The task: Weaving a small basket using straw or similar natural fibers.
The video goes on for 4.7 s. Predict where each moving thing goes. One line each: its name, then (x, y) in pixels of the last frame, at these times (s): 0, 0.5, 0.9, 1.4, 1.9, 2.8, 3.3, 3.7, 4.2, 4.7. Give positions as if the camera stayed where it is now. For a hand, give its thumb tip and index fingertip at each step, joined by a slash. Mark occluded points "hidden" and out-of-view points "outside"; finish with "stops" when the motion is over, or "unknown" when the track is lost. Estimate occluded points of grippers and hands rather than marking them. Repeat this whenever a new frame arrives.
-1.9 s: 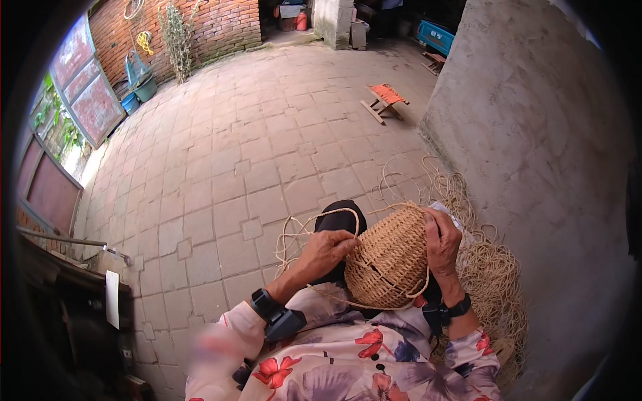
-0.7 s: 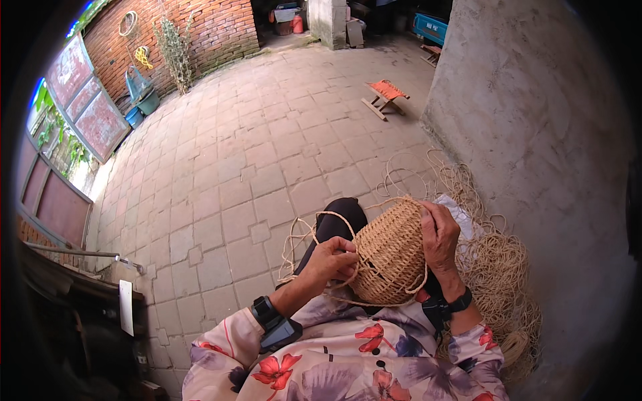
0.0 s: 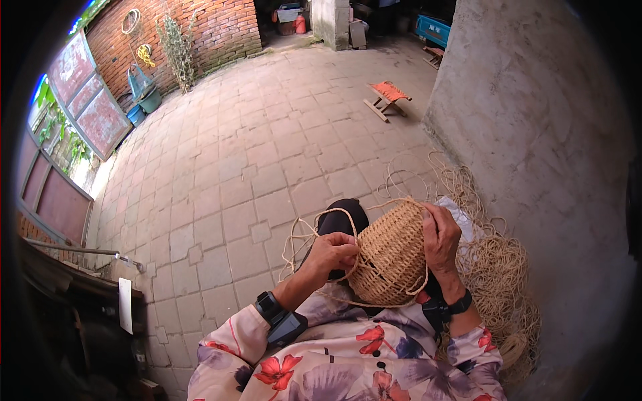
straw weaving cord: (335, 211) (335, 212) (334, 212) (332, 212) (330, 214) (320, 255) (328, 241) (335, 278) (345, 269) (341, 270)
left hand: (357, 247)/(355, 245) (355, 249)/(355, 249) (358, 247)/(357, 248) (356, 249)/(356, 249) (360, 252)/(356, 250) (374, 264)/(371, 266) (322, 233)/(325, 233) (353, 239)/(353, 242) (357, 244)/(352, 243) (355, 248)/(352, 243)

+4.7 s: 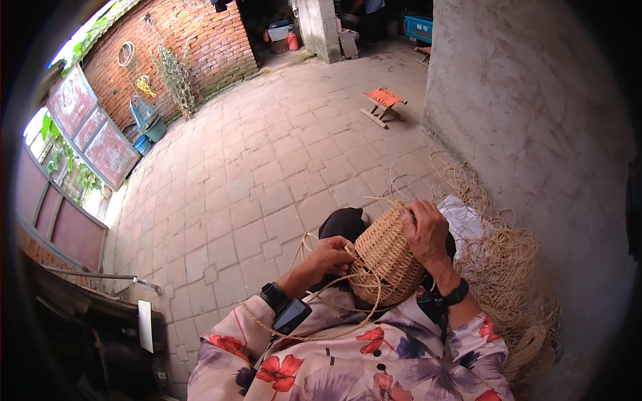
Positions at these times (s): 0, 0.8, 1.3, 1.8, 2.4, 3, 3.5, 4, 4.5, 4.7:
straw weaving cord: (343, 278) (324, 247) (336, 325) (265, 239) (315, 247) (269, 260) (339, 253) (322, 234) (330, 223) (327, 221)
left hand: (355, 255)/(352, 251) (369, 262)/(367, 259) (352, 254)/(351, 257) (187, 243)/(186, 238) (292, 246)/(289, 246) (236, 254)/(240, 252) (340, 241)/(337, 239) (356, 252)/(352, 248) stops
right hand: (407, 212)/(410, 211) (418, 213)/(421, 216) (410, 208)/(417, 211) (406, 205)/(413, 208) (408, 207)/(414, 209) (409, 206)/(414, 208) (399, 200)/(405, 204) stops

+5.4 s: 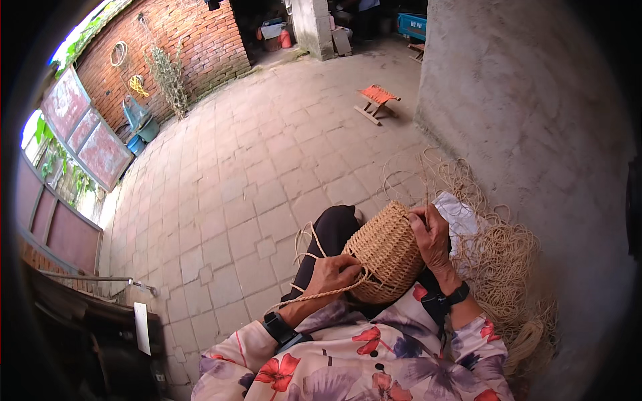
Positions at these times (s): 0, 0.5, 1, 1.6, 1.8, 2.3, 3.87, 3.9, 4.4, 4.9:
woven straw basket: (386, 253) (383, 255) (383, 255) (383, 255) (383, 254) (381, 254) (371, 253) (376, 253) (383, 250) (383, 251)
straw weaving cord: (331, 292) (334, 252) (346, 289) (346, 289) (346, 289) (346, 288) (228, 256) (244, 255) (337, 250) (308, 248)
left hand: (357, 268)/(356, 267) (324, 237)/(327, 240) (349, 248)/(350, 248) (351, 247)/(346, 245) (349, 249)/(345, 246) (348, 248)/(346, 246) (133, 237)/(129, 240) (156, 234)/(150, 234) (325, 245)/(324, 249) (280, 238)/(277, 249)
right hand: (413, 216)/(416, 217) (415, 215)/(416, 216) (415, 215)/(416, 215) (412, 213)/(414, 214) (411, 214)/(413, 215) (411, 214)/(413, 215) (396, 202)/(400, 208) (404, 204)/(409, 209) stops

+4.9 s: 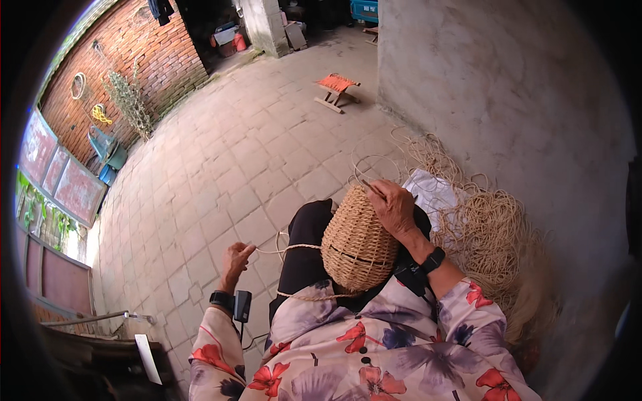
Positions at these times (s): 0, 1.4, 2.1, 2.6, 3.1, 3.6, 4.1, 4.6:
straw weaving cord: (286, 249) (294, 221) (288, 237) (271, 239) (288, 253) (290, 223) stops
left hand: (257, 243)/(256, 254) (228, 221)/(236, 213) (250, 221)/(254, 220) (230, 230)/(240, 228) (289, 226)/(301, 232) (323, 240)/(325, 243) (328, 245)/(327, 245) (329, 244)/(323, 242)
right hand: (371, 191)/(375, 191) (389, 190)/(390, 191) (387, 184)/(389, 186) (370, 189)/(364, 179) (373, 189)/(366, 176) (369, 188)/(364, 178) (366, 186)/(363, 178) (363, 186)/(361, 179)

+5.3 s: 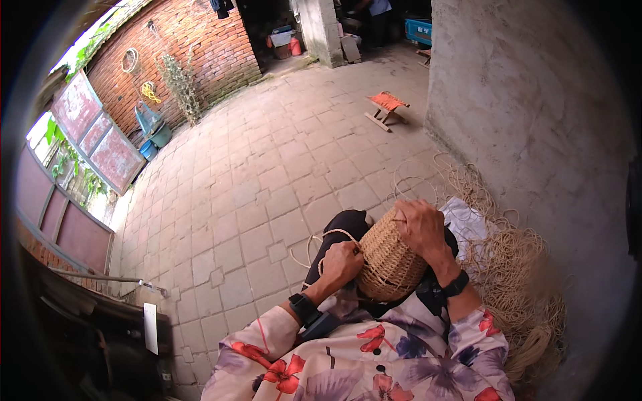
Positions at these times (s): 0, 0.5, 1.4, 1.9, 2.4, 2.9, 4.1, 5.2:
straw weaving cord: (334, 232) (339, 249) (345, 259) (345, 257) (343, 272) (346, 282) (327, 247) (271, 267)
left hand: (358, 252)/(357, 250) (377, 270)/(372, 270) (362, 253)/(362, 253) (363, 254)/(357, 251) (360, 249)/(356, 249) (366, 260)/(361, 257) (305, 237)/(305, 236) (232, 236)/(230, 228)
right hand: (401, 213)/(402, 208) (415, 208)/(416, 210) (414, 209)/(415, 211) (413, 210)/(415, 214) (411, 211)/(413, 215) (418, 217)/(419, 217) (417, 216)/(417, 216) (419, 211)/(419, 215)

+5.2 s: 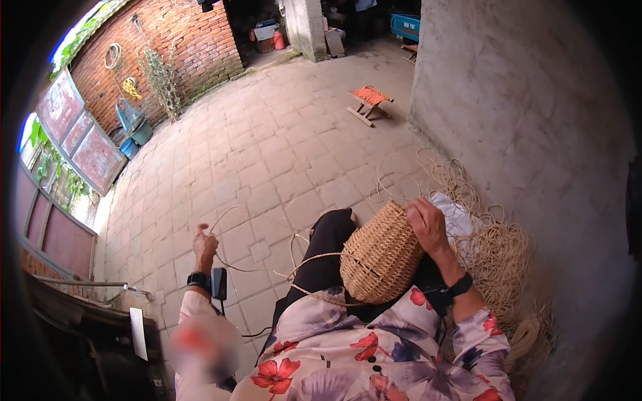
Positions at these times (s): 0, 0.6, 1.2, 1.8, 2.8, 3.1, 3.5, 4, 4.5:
woven straw basket: (379, 255) (376, 261) (376, 267) (385, 262) (378, 268) (381, 264) (382, 270) (374, 274) (370, 274)
straw weaving cord: (251, 270) (328, 248) (307, 210) (310, 213) (310, 213) (310, 213) (310, 213) (310, 213) (280, 208)
left hand: (209, 238)/(206, 230) (329, 247)/(326, 247) (330, 225)/(331, 220) (341, 249)/(345, 243) (325, 277)/(323, 277) (325, 270)/(328, 267) (328, 279)/(325, 270) (325, 288)/(323, 277) (221, 214)/(216, 193)
right hand: (405, 204)/(405, 209) (376, 212)/(381, 207) (413, 259)/(410, 239) (417, 217)/(413, 208) (401, 227)/(402, 215) (414, 239)/(417, 224) (406, 225)/(409, 217) (367, 237)/(374, 239) (354, 239)/(361, 238)

